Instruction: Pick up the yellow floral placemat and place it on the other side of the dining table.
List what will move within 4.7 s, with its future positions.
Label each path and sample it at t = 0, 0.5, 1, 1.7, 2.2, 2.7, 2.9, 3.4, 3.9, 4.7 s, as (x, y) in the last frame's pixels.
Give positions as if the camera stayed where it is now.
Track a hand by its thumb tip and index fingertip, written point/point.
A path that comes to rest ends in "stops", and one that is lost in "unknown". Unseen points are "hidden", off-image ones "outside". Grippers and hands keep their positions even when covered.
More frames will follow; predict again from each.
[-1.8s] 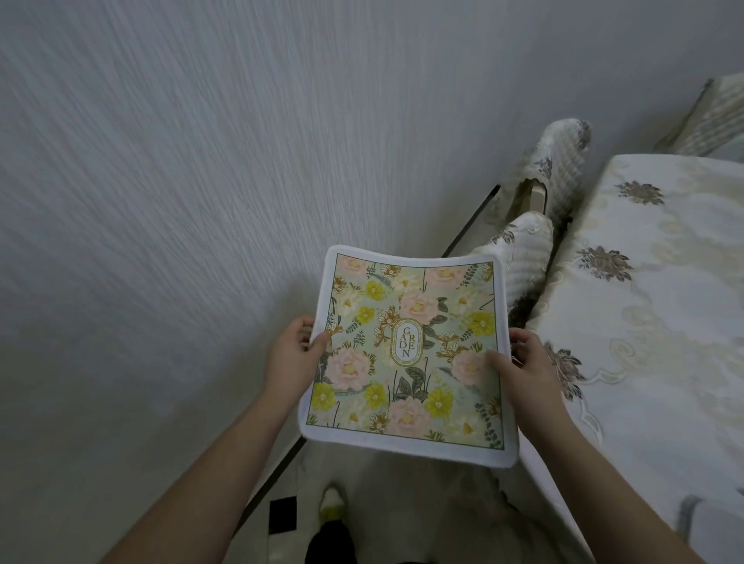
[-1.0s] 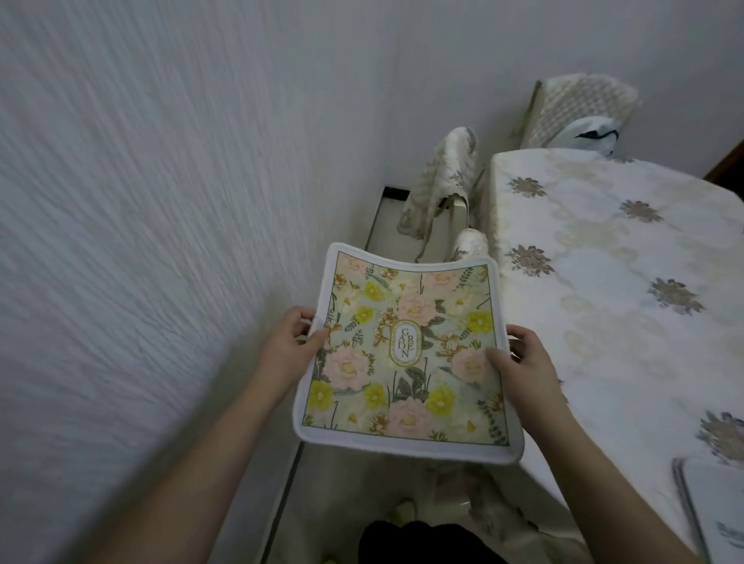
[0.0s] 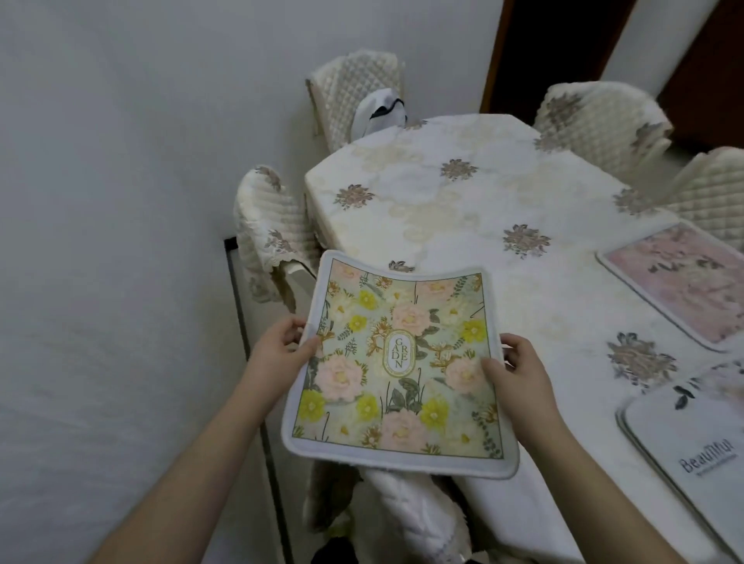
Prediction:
yellow floral placemat: (400, 356) (446, 337) (494, 361) (493, 366) (493, 370) stops
left hand: (319, 336)/(315, 332) (395, 284)/(395, 280) (458, 297)/(455, 293) (470, 309)/(466, 307) (460, 307)/(461, 303) (459, 310)/(459, 306) (458, 311)/(460, 307) (501, 323)/(525, 320) (514, 337)/(534, 325) (498, 313)/(512, 297)
right hand: (485, 357)/(493, 336) (525, 381)/(544, 369) (563, 425)/(585, 422) (550, 433)/(566, 433) (547, 447)/(568, 443) (547, 449)/(567, 447) (547, 449)/(567, 447) (529, 344)/(550, 336) (523, 345)/(547, 338) (548, 389)/(585, 395)

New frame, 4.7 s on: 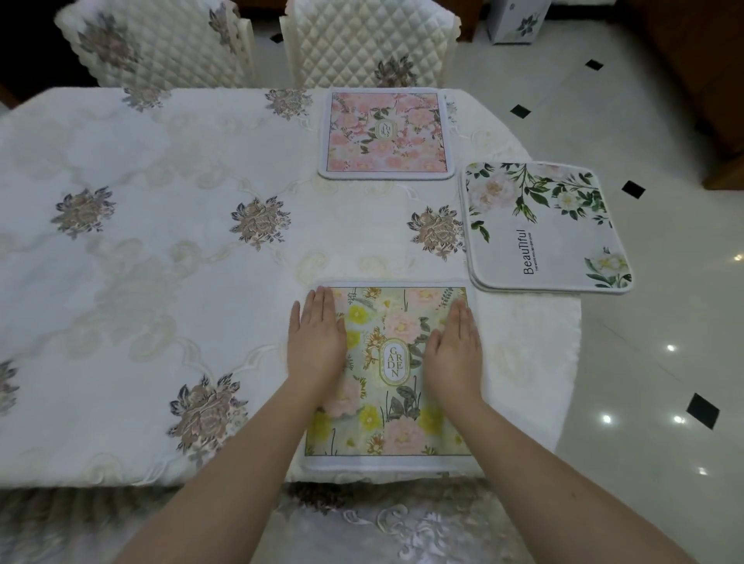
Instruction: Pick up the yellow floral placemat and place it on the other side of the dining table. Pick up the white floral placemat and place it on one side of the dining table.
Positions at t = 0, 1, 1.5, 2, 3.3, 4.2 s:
left hand: (337, 317)/(325, 288) (336, 402)/(322, 355) (370, 423)/(362, 384) (334, 452)/(323, 380) (548, 443)/(504, 364) outside
right hand: (439, 329)/(457, 301) (449, 381)/(455, 351) (378, 410)/(385, 373) (435, 445)/(441, 385) (615, 438)/(620, 397) outside

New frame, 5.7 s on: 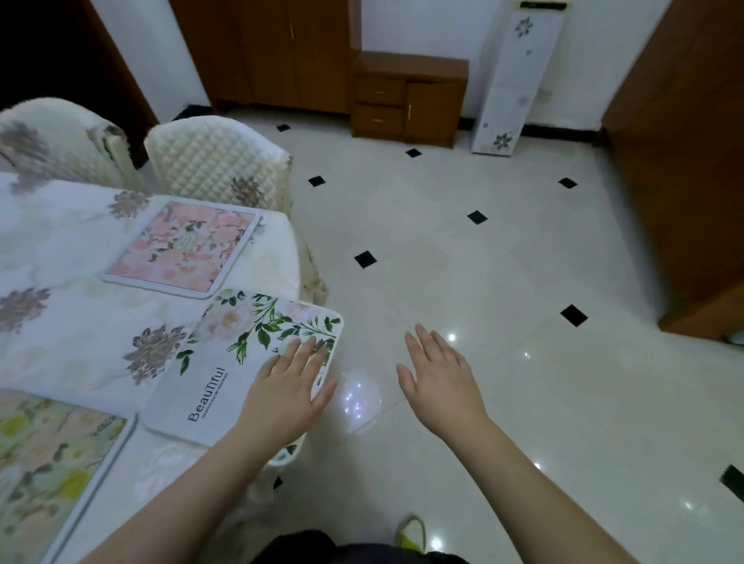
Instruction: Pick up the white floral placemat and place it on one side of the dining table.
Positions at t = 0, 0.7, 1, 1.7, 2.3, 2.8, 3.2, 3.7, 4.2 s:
white floral placemat: (244, 370) (244, 370) (244, 370) (244, 370) (255, 361) (256, 358) (229, 358) (187, 475) outside
left hand: (333, 378)/(324, 341) (243, 354)/(224, 336) (241, 377)/(232, 380) (249, 382)/(213, 395) (239, 404)/(190, 420) (216, 427)/(203, 427) (189, 444)/(151, 442) outside outside
right hand: (404, 360)/(408, 329) (273, 317)/(266, 290) (257, 324)/(253, 296) (266, 333)/(247, 314) (275, 323)/(259, 289) (279, 303)/(259, 293) (251, 294)/(227, 284) (188, 380)/(145, 374) outside

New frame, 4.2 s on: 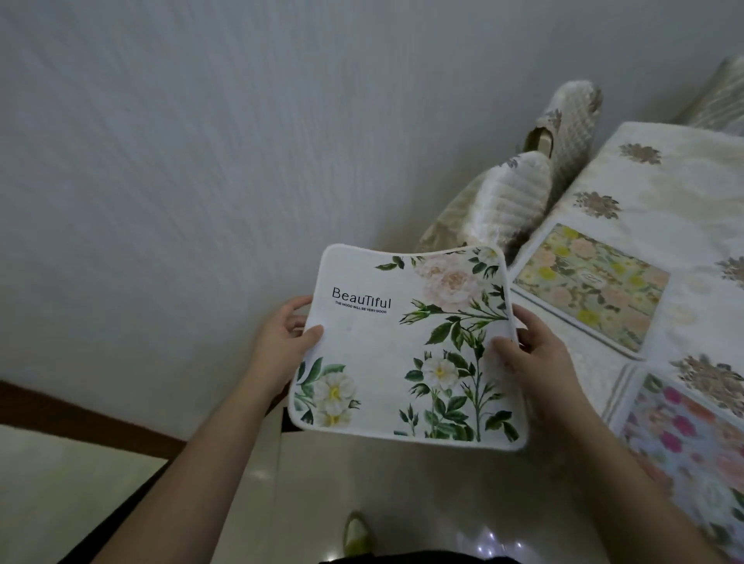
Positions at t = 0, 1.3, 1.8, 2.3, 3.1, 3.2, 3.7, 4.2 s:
white floral placemat: (409, 343) (390, 228) (398, 191) (424, 178) (493, 144) (498, 138) (527, 115) (561, 123)
left hand: (320, 331)/(316, 301) (332, 197)/(330, 176) (345, 163)/(346, 144) (378, 144)/(382, 127) (452, 108)/(458, 96) (458, 102)/(464, 90) (494, 74)/(501, 69) (532, 83)/(538, 76)
right hand: (499, 338)/(503, 304) (447, 200)/(447, 176) (444, 166)/(450, 144) (469, 157)/(484, 142) (539, 128)/(555, 116) (545, 127)/(561, 116) (571, 110)/(588, 102) (608, 117)/(624, 107)

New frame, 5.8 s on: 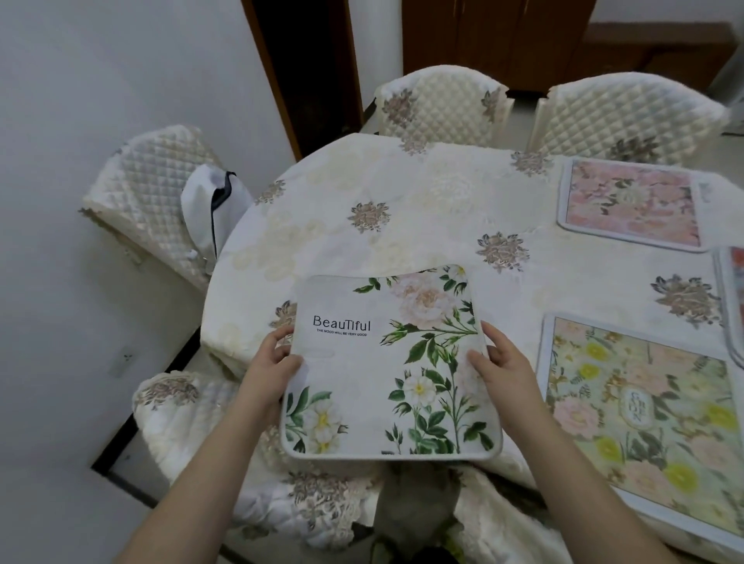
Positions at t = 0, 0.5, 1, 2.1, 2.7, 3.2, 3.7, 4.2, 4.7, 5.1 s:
white floral placemat: (389, 361) (373, 356) (352, 348) (377, 331) stops
left hand: (299, 362)/(300, 330) (291, 343)/(294, 312) (287, 322)/(294, 297) (319, 313)/(323, 296) (361, 340)/(367, 321) (335, 347)/(340, 319) (341, 302)/(348, 289) (372, 287)/(379, 273) (346, 281)/(349, 262) (350, 312)/(354, 293)
right hand: (469, 350)/(476, 318) (450, 353)/(462, 326) (419, 370)/(433, 347) (439, 351)/(451, 337) (371, 331)/(385, 317) (393, 359)/(412, 339) (403, 315)/(420, 298) (380, 288)/(393, 274) (433, 304)/(458, 290) (384, 322)/(401, 306)

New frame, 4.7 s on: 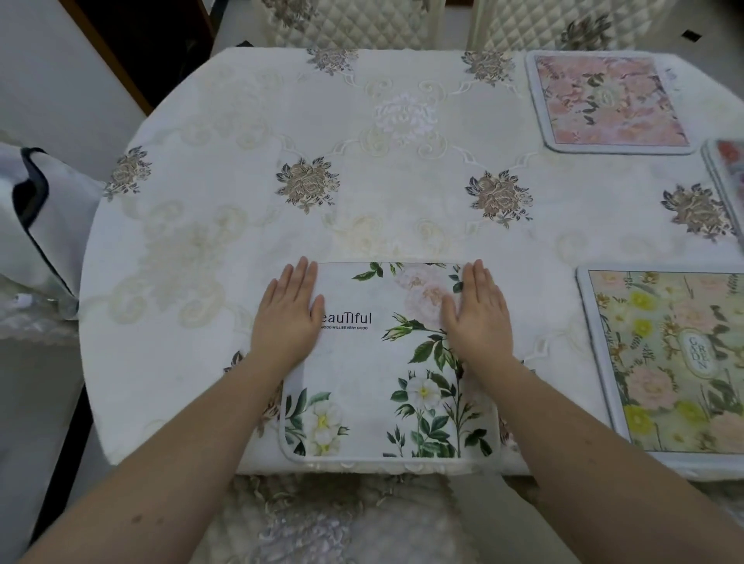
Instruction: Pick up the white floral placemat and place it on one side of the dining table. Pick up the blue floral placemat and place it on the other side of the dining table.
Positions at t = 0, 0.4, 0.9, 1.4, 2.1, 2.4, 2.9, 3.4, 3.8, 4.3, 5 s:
left hand: (318, 296)/(309, 263) (345, 345)/(336, 310) (342, 418)/(336, 376) (308, 452)/(298, 397) (348, 472)/(328, 441) (437, 512)/(415, 408) (696, 555)/(633, 468) outside outside outside outside
right hand: (449, 295)/(471, 266) (398, 343)/(408, 310) (411, 422)/(419, 378) (450, 428)/(475, 384) (440, 460)/(459, 416) (505, 502)/(533, 434) outside outside outside outside outside

